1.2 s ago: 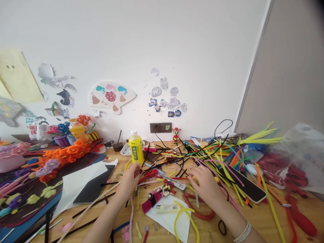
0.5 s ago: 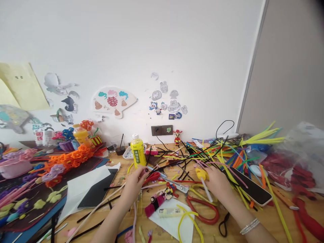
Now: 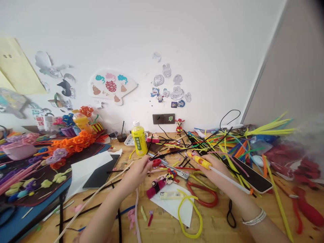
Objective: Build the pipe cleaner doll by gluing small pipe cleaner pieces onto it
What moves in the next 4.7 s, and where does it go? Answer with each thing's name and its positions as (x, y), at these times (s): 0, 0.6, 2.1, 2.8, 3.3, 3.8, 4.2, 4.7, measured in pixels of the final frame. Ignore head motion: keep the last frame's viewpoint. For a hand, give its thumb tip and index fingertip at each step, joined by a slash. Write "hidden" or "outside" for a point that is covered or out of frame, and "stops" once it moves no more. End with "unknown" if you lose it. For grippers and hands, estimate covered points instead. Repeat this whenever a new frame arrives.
yellow hot glue gun: (200, 161) (203, 167) (200, 168) (216, 166) stops
short beige pipe cleaner: hidden hidden hidden (175, 174) (176, 172) (185, 176) (187, 183) (188, 182)
small pink coiled pipe cleaner piece: hidden hidden hidden (159, 170) hidden hidden hidden (178, 195)
left hand: (152, 162)/(151, 169) (154, 170)/(151, 172) (151, 168)/(153, 170) (158, 170)/(161, 174) (159, 176)/(167, 172) (174, 195)/(182, 200) (177, 200)/(182, 204) (177, 197)/(181, 200)
right hand: (200, 164)/(198, 161) (206, 170)/(203, 165) (205, 169)/(196, 165) (180, 177)/(181, 186) (181, 178)/(183, 185) (190, 165)/(189, 172) (188, 168)/(188, 173) (189, 166)/(195, 173)

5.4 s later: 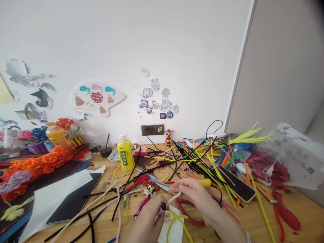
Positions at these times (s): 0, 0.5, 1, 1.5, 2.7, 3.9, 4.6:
clear pale yellow lighter: (159, 219) (159, 219) (159, 219) (159, 219) (159, 219) (159, 219) (173, 192)
short beige pipe cleaner: (174, 198) (168, 194) (162, 198) (161, 196) (162, 195) (149, 185) (154, 184)
small pink coiled pipe cleaner piece: (161, 209) (154, 199) (140, 190) (141, 189) (142, 189) (141, 186) (142, 192)
left hand: (162, 211)/(166, 217) (158, 198)/(160, 204) (155, 187)/(149, 194) (155, 187)/(144, 193) (156, 187)/(148, 195) (149, 185)/(144, 193) (151, 189)/(151, 192)
right hand: (177, 184)/(173, 188) (177, 184)/(173, 190) (171, 201)/(173, 209) (171, 198)/(172, 204) (171, 196)/(173, 208) (176, 204)/(175, 205) (171, 197)/(167, 193)

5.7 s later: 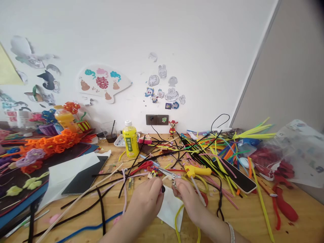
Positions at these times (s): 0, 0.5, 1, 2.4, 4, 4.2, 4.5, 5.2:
red and yellow handled scissors: (171, 175) (171, 175) (171, 175) (171, 175) (180, 172) (176, 175) (174, 178) (171, 182)
clear pale yellow lighter: (174, 183) (175, 181) (175, 181) (174, 183) (166, 199) stops
short beige pipe cleaner: (166, 178) (166, 178) (167, 180) (165, 179) (153, 166) (145, 164) (151, 166) (155, 182)
small pink coiled pipe cleaner piece: hidden hidden hidden hidden (141, 168) (133, 167) (140, 171) (145, 174)
left hand: (157, 188)/(162, 192) (156, 189)/(162, 193) (158, 190)/(163, 194) (157, 190)/(162, 196) (152, 167)/(145, 172) (146, 162)/(140, 169) (151, 167)/(148, 172) (161, 172)/(157, 176)
right hand: (176, 185)/(180, 193) (177, 181)/(179, 191) (177, 179)/(178, 189) (175, 182)/(172, 191) (181, 182)/(179, 165) (179, 187)/(178, 168) (175, 190)/(174, 170) (173, 195)/(167, 177)

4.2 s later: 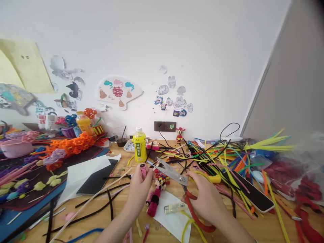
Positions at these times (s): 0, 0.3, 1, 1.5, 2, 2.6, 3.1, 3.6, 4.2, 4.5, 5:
yellow hot glue gun: (208, 178) (208, 178) (208, 178) (208, 178) (208, 178) (208, 178) (208, 178) (208, 178) (207, 172) (205, 172) (209, 173)
red and yellow handled scissors: (185, 184) (183, 186) (180, 190) (181, 190) (181, 192) (183, 192) (186, 191) (196, 185) (190, 194) stops
short beige pipe cleaner: (154, 169) (160, 172) (164, 189) (165, 191) hidden hidden hidden (162, 207) (164, 211) hidden hidden
small pink coiled pipe cleaner piece: (143, 171) (149, 176) (154, 180) (155, 180) (148, 176) hidden hidden (150, 178) (158, 182) (164, 193) (163, 192)
left hand: (155, 168)/(149, 174) (160, 174)/(156, 178) (170, 179)/(166, 183) (167, 177)/(164, 181) (152, 171)/(152, 175) (156, 184)/(159, 191) (158, 182)/(160, 189) (164, 177)/(160, 182) (173, 186)/(168, 190) (174, 194)/(165, 199) (170, 188)/(164, 197)
right hand: (187, 196)/(186, 176) (183, 199)/(182, 178) (181, 204)/(175, 185) (179, 201)/(176, 187) (182, 200)/(182, 189) (182, 204)/(181, 189) (182, 204)/(183, 190) (192, 193)/(193, 187) (201, 182)/(194, 175) (204, 178)/(198, 169) (201, 176)/(196, 173)

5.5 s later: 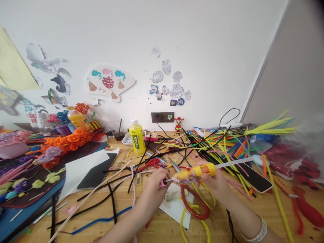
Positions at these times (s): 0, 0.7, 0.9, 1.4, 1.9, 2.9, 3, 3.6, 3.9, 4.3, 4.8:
yellow hot glue gun: (197, 172) (196, 171) (196, 171) (197, 172) (197, 172) (201, 164) (199, 165) (204, 166) stops
small pink coiled pipe cleaner piece: (164, 183) (163, 183) (163, 183) (163, 183) (163, 182) (161, 178) (161, 178) (163, 180) (170, 191) (172, 197) (173, 199)
left hand: (170, 180)/(171, 187) (170, 181)/(172, 187) (170, 181)/(172, 187) (167, 182)/(168, 188) (165, 183)/(165, 188) (172, 182)/(167, 185) (173, 183)/(169, 185) (176, 182)/(169, 188) (180, 191)/(174, 196) (179, 196)/(177, 204) (178, 198)/(176, 208)
right hand: (199, 173)/(195, 172) (197, 172)/(194, 172) (196, 173)/(194, 172) (197, 174)/(194, 171) (197, 175)/(195, 172) (203, 166)/(199, 158) (195, 168)/(192, 165) (178, 183)/(180, 188) (181, 181)/(182, 185) (178, 192)/(178, 196) (178, 194)/(179, 199)

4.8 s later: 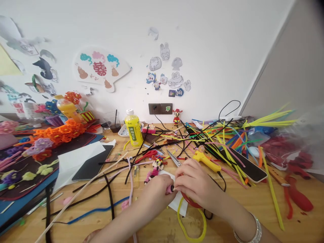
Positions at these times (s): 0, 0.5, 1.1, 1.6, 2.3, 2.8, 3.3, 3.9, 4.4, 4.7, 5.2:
pink and black pipe cleaner doll: (153, 173) (153, 173) (153, 173) (153, 173) (153, 173) (153, 173) (150, 179) (151, 166) (159, 161) (157, 167) (159, 166)
short beige pipe cleaner: hidden hidden hidden hidden hidden hidden (159, 190) (163, 175) hidden hidden hidden
small pink coiled pipe cleaner piece: (170, 190) (171, 190) (171, 191) (170, 188) (177, 171) (178, 174) (164, 169) (152, 161) (153, 161) (150, 163) (155, 164)
left hand: (175, 189)/(173, 198) (174, 191)/(173, 199) (170, 193)/(172, 199) (173, 189)/(172, 195) (177, 180)/(177, 185) (175, 170)/(173, 181) (150, 165)/(150, 173) (151, 158)/(153, 164) (152, 157)/(156, 164) (157, 160)/(155, 167) (159, 156)/(158, 158)
right hand: (176, 185)/(176, 190) (175, 187)/(175, 190) (175, 187)/(175, 190) (177, 184)/(175, 186) (177, 172)/(178, 170) (173, 178)/(171, 172) (169, 177)/(163, 172) (159, 163)/(153, 158) (161, 159)/(164, 153) (159, 165)/(161, 157) (161, 164)/(164, 158)

